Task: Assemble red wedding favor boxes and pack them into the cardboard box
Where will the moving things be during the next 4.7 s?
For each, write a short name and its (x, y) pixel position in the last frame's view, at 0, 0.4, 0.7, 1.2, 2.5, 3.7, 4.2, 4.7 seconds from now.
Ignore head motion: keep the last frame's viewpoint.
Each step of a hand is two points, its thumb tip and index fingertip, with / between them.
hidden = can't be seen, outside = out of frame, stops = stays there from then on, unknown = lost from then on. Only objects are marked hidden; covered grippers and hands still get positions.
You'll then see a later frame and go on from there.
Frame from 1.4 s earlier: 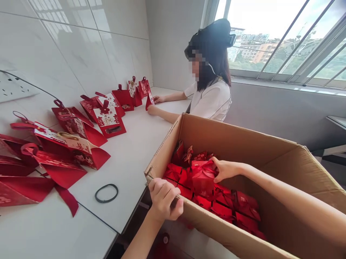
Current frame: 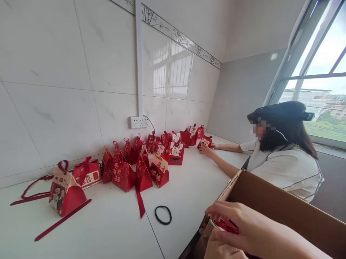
red floral favor box with gold loop: hidden hidden outside outside outside (101, 254) stops
right hand: (217, 228)/(204, 213) (197, 242)/(186, 227) outside outside outside (155, 242)/(141, 224) unknown

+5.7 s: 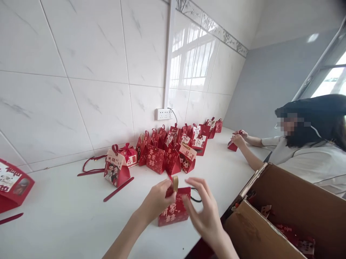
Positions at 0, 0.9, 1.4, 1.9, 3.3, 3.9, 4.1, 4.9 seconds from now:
red floral favor box with gold loop: (175, 206) (177, 205) (176, 204) (175, 205) (185, 203) stops
left hand: (172, 192)/(172, 195) (174, 190)/(170, 195) (172, 190)/(171, 194) (173, 190)/(171, 195) (187, 190)/(185, 194) (187, 190)/(187, 193) stops

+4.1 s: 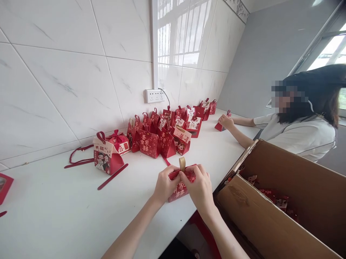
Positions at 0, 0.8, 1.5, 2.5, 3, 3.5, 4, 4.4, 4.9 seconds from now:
red floral favor box with gold loop: (181, 184) (182, 184) (181, 184) (183, 185) (187, 176) (201, 216) (222, 167) (215, 172) outside
left hand: (182, 172)/(183, 175) (182, 172)/(183, 173) (182, 170)/(181, 171) (182, 172)/(181, 174) (182, 172)/(186, 171) (188, 176)/(186, 177) (173, 158)/(183, 167) (183, 179)/(185, 181) (180, 182)/(181, 179)
right hand: (182, 170)/(185, 173) (188, 169)/(185, 166) (185, 168)/(182, 170) (187, 169)/(184, 170) (185, 181)/(191, 166) (208, 180)/(203, 177) (210, 165)/(202, 170) (224, 171)/(224, 170) outside

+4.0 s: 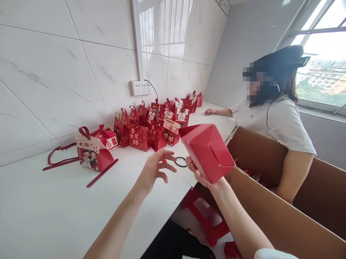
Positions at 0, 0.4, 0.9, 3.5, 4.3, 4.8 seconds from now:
red floral favor box with gold loop: (208, 151) (203, 156) (302, 166) (247, 172) (222, 157) (226, 160)
left hand: (163, 146)/(173, 155) (174, 167)/(176, 169) (172, 171)/(172, 168) (170, 171)/(171, 167) unknown
right hand: (198, 150)/(191, 156) (210, 155)/(210, 154) (320, 163)/(326, 168) (248, 160)/(251, 163) (222, 152)/(223, 151) (222, 151)/(223, 150)

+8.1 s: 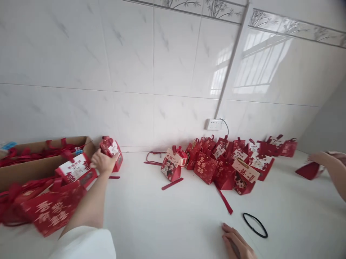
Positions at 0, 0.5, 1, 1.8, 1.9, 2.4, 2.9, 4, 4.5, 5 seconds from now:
red window favor box with white cartoon flap: (112, 153) hidden hidden (281, 250) (277, 243) (251, 227) (252, 228) (248, 226) stops

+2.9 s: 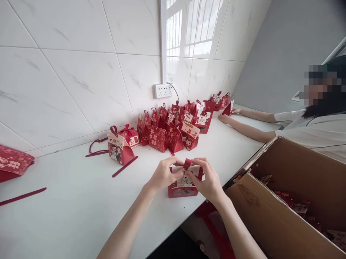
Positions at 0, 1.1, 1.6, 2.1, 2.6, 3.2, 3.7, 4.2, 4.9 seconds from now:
right hand: (189, 169)/(191, 161) (191, 168)/(187, 168) (190, 166)/(189, 165) (189, 166)/(190, 169) (189, 166)/(187, 167) (189, 165)/(188, 169) (190, 168)/(190, 170) (189, 166)/(190, 170) (190, 166)/(189, 168)

